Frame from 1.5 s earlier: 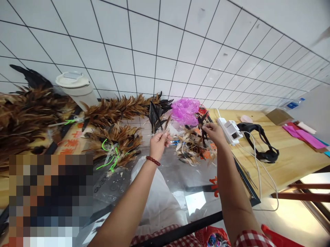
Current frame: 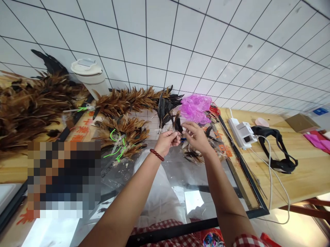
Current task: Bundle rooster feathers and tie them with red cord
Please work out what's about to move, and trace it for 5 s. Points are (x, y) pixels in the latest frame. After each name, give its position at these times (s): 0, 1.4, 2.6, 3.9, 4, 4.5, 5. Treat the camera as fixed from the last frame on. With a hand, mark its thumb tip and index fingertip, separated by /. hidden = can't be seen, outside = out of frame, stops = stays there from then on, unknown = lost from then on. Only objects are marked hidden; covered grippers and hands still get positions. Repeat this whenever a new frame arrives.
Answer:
bundle of dark rooster feathers: (177, 124) (188, 121) (168, 116) (166, 115) (165, 114) (165, 114) (172, 119)
long dark feather: hidden hidden hidden hidden hidden (209, 125) (201, 122)
left hand: (179, 132)/(180, 135) (186, 141)/(187, 145) (177, 129)/(177, 134) (174, 128)/(174, 131) (173, 127)/(173, 131) (171, 125)/(170, 131) (177, 130)/(177, 135)
right hand: (184, 133)/(179, 126) (182, 129)/(186, 136) (206, 134)/(202, 133) (179, 133)/(175, 133) (195, 129)/(191, 127) (209, 131)/(208, 131) (192, 128)/(194, 129)

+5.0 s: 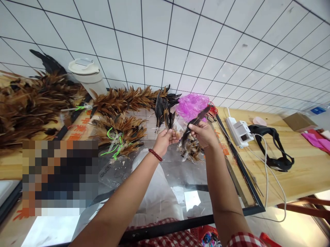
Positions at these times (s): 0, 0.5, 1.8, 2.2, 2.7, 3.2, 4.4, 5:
bundle of dark rooster feathers: (169, 118) (169, 112) (181, 120) (176, 117) (186, 118) (176, 115) (159, 109) (158, 110)
left hand: (174, 129)/(174, 133) (171, 129)/(172, 132) (180, 133)/(177, 140) (178, 132)/(176, 137) (183, 136)/(181, 139) (174, 129)/(174, 133) (162, 122)/(163, 126) (160, 124)/(161, 127)
right hand: (188, 126)/(191, 128) (186, 128)/(189, 131) (188, 123)/(186, 122) (186, 125)/(183, 122) (177, 130)/(180, 135) (189, 125)/(188, 123) unknown

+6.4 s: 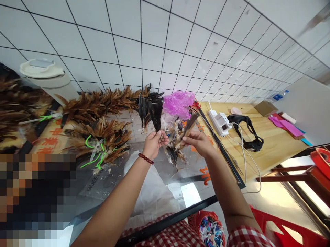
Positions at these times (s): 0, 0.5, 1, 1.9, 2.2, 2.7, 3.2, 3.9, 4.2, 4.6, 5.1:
bundle of dark rooster feathers: (156, 114) (169, 121) (171, 118) (144, 112) (142, 111) (145, 112) (152, 112) (155, 112) (151, 112) (166, 118) (169, 111)
short green-black feather: hidden hidden hidden hidden (174, 154) (180, 141) (168, 117) (165, 119) (175, 115) hidden hidden
left hand: (162, 130)/(163, 133) (169, 136)/(169, 139) (168, 136)/(169, 140) (156, 125)/(156, 130) (154, 125)/(155, 130) (157, 125)/(157, 131) (161, 128)/(162, 132) (162, 128)/(162, 134) (160, 127)/(160, 133) (166, 136)/(167, 140) (166, 132)/(169, 136)
right hand: (183, 139)/(184, 141) (167, 130)/(171, 135) (165, 130)/(168, 135) (187, 159)/(185, 161) (179, 162)/(182, 163) (179, 150)/(181, 145) (163, 128)/(165, 129) (162, 128)/(163, 132) (171, 125)/(174, 126) (166, 133)/(163, 136) (165, 125)/(164, 129)

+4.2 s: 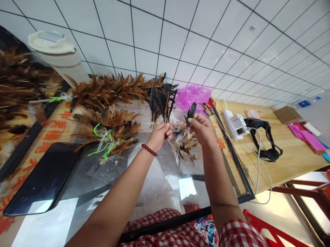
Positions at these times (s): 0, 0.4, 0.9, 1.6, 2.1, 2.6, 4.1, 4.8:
bundle of dark rooster feathers: (164, 105) (181, 114) (186, 107) (194, 110) (184, 114) (199, 120) (159, 152) (152, 164)
left hand: (173, 123)/(172, 129) (179, 134)/(178, 138) (179, 130)/(181, 134) (165, 124)/(167, 122) (167, 125)/(167, 124) (173, 124)/(174, 126) (158, 121)/(156, 129) (156, 135)/(154, 140)
right hand: (186, 123)/(188, 124) (180, 131)/(175, 134) (179, 122)/(177, 126) (180, 124)/(178, 124) (178, 128)/(178, 129) (176, 121)/(175, 124) (209, 145)/(207, 143) (198, 143)/(192, 138)

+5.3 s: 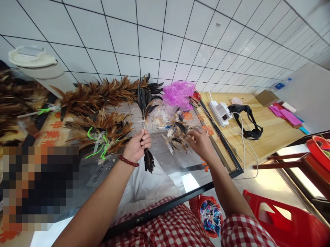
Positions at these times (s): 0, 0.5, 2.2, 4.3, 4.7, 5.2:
bundle of dark rooster feathers: (147, 155) (147, 155) (148, 157) (138, 171) (124, 171) (127, 147)
red cord: (196, 96) (196, 96) (222, 95) (205, 149) (189, 152) (216, 151)
left hand: (146, 129)/(146, 133) (146, 130)/(146, 133) (148, 131)/(147, 136) (176, 169)/(173, 173) (152, 148)/(150, 154) (149, 118)/(146, 126)
right hand: (186, 139)/(185, 138) (186, 143)/(185, 138) (234, 90)/(230, 93) (176, 127)/(172, 129) (180, 122)/(177, 120) (169, 120)/(165, 116)

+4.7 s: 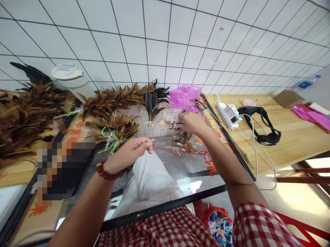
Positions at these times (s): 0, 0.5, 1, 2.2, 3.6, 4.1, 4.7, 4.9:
bundle of dark rooster feathers: (126, 165) (130, 143) (127, 142) (126, 147) (145, 154) (152, 151) (152, 151) (157, 153)
red cord: (188, 152) (215, 151) (210, 149) (214, 151) stops
blue thread snips: hidden hidden hidden (160, 157) (180, 172) stops
left hand: (153, 146)/(152, 151) (151, 118)/(149, 126) (146, 116)/(144, 125) (150, 121)/(147, 131) (169, 128)/(165, 138) (168, 124)/(166, 131) (168, 125)/(166, 132) (171, 127)/(171, 134)
right hand: (183, 124)/(181, 121) (172, 121)/(169, 118) (161, 133)/(161, 132) (162, 163)/(162, 155) (168, 132)/(165, 128) (168, 121)/(163, 118) (166, 126)/(164, 125) (167, 126)/(169, 130)

